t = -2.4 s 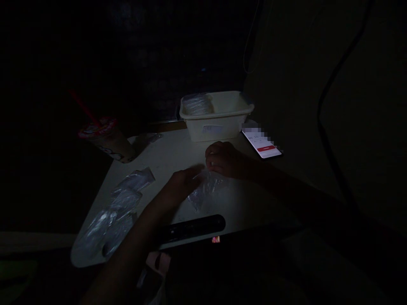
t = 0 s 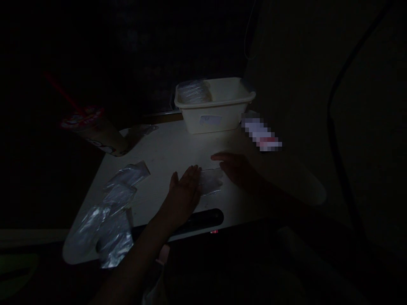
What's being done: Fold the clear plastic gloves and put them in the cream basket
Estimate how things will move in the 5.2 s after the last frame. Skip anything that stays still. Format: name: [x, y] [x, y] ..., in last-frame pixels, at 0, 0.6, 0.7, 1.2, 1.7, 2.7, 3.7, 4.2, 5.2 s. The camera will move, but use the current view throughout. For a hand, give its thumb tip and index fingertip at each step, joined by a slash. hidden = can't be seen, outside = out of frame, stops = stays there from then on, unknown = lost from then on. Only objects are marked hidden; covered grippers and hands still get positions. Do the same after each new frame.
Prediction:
clear plastic glove: [208, 180] [199, 186] [199, 186] [200, 186] [199, 187] [201, 173] [199, 43] [194, 60] [187, 81]
left hand: [198, 187]/[202, 170] [197, 197]/[200, 174] [198, 198]/[201, 176] [200, 202]/[202, 179] [200, 202]/[201, 179] [194, 180]/[195, 182] [167, 153]/[172, 141] [155, 148]/[161, 137] [61, 162]/[102, 154]
right hand: [219, 165]/[207, 162] [193, 200]/[195, 174] [193, 202]/[195, 174] [193, 205]/[196, 173] [194, 201]/[196, 173] [213, 166]/[208, 174] [208, 44]/[208, 46] unknown

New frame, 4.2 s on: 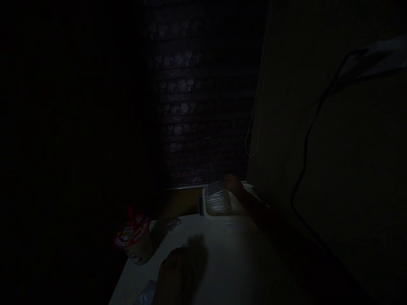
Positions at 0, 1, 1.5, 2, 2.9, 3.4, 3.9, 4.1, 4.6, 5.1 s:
clear plastic glove: [224, 187] [215, 190] stops
clear plastic glove: [169, 225] [169, 225] [169, 225] [172, 225] [222, 259] outside [230, 289] [234, 298] outside outside
left hand: [190, 269]/[194, 249] outside unknown

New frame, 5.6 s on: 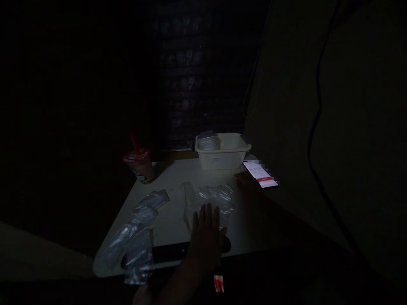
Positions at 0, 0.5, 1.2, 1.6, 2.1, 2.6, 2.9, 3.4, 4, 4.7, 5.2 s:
left hand: [223, 231]/[219, 210] [225, 235]/[210, 213] [224, 235]/[209, 214] [227, 239]/[210, 217] [227, 240]/[213, 218] [227, 239]/[212, 218] [227, 239]/[212, 218] [228, 238]/[211, 218] [202, 245]/[208, 224] [201, 236]/[201, 217] [182, 218]/[185, 212]
right hand: [237, 181]/[232, 180] [230, 189]/[225, 179] unknown

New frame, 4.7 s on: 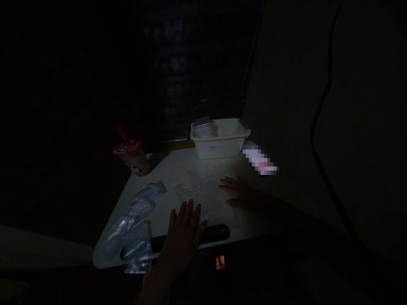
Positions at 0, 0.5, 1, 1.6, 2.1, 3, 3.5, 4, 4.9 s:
clear plastic glove: [207, 198] [209, 198] [202, 204] [208, 200] [210, 200] [209, 198] [213, 196] [219, 191] [221, 194]
left hand: [200, 225]/[199, 207] [179, 208]/[183, 203] [180, 225]/[182, 217] [186, 219]/[182, 208] [188, 223]/[190, 213] [202, 240]/[197, 213] [225, 241]/[228, 220] [231, 219]/[238, 202] [228, 203]/[226, 187]
right hand: [228, 202]/[219, 187] [230, 173]/[227, 171] unknown

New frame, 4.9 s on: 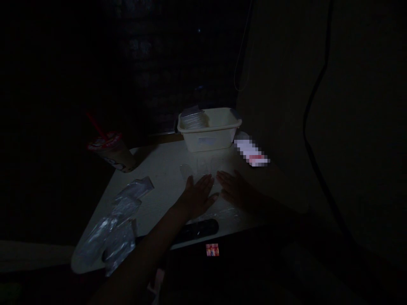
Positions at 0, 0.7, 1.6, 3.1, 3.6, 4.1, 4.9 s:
left hand: [218, 197]/[216, 181] [182, 241]/[193, 209] [190, 211]/[196, 209] [186, 198]/[185, 189] [197, 211]/[191, 199] [184, 204]/[184, 197] [206, 202]/[197, 184]
right hand: [220, 194]/[214, 180] [237, 233]/[228, 228] [236, 202]/[228, 199] [230, 188]/[229, 177] [229, 195]/[229, 182] [232, 193]/[231, 182] [208, 198]/[209, 180]

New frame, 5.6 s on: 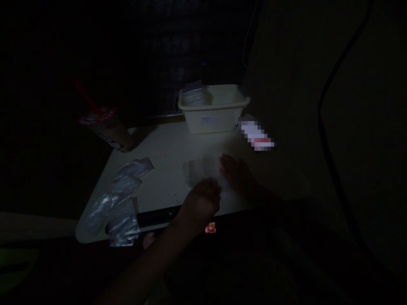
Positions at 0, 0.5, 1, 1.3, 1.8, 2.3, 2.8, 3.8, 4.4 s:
clear plastic glove: [205, 173] [205, 173] [204, 160] [203, 177] [202, 174] [207, 180] [204, 179] [208, 178] [209, 178]
left hand: [217, 197]/[221, 191] [215, 195]/[221, 192] [192, 161]/[193, 162] [186, 167]/[191, 169] [190, 177]/[191, 175] [189, 174]/[196, 168] [198, 193]/[198, 174] [201, 190]/[197, 174] [197, 180]/[194, 165]
right hand: [221, 174]/[215, 167] [222, 170]/[217, 163] [234, 148]/[218, 151] [217, 165]/[210, 168] [220, 172]/[216, 175] [230, 155]/[224, 155] [193, 194]/[191, 173] [217, 178]/[217, 163] [210, 164]/[211, 166]

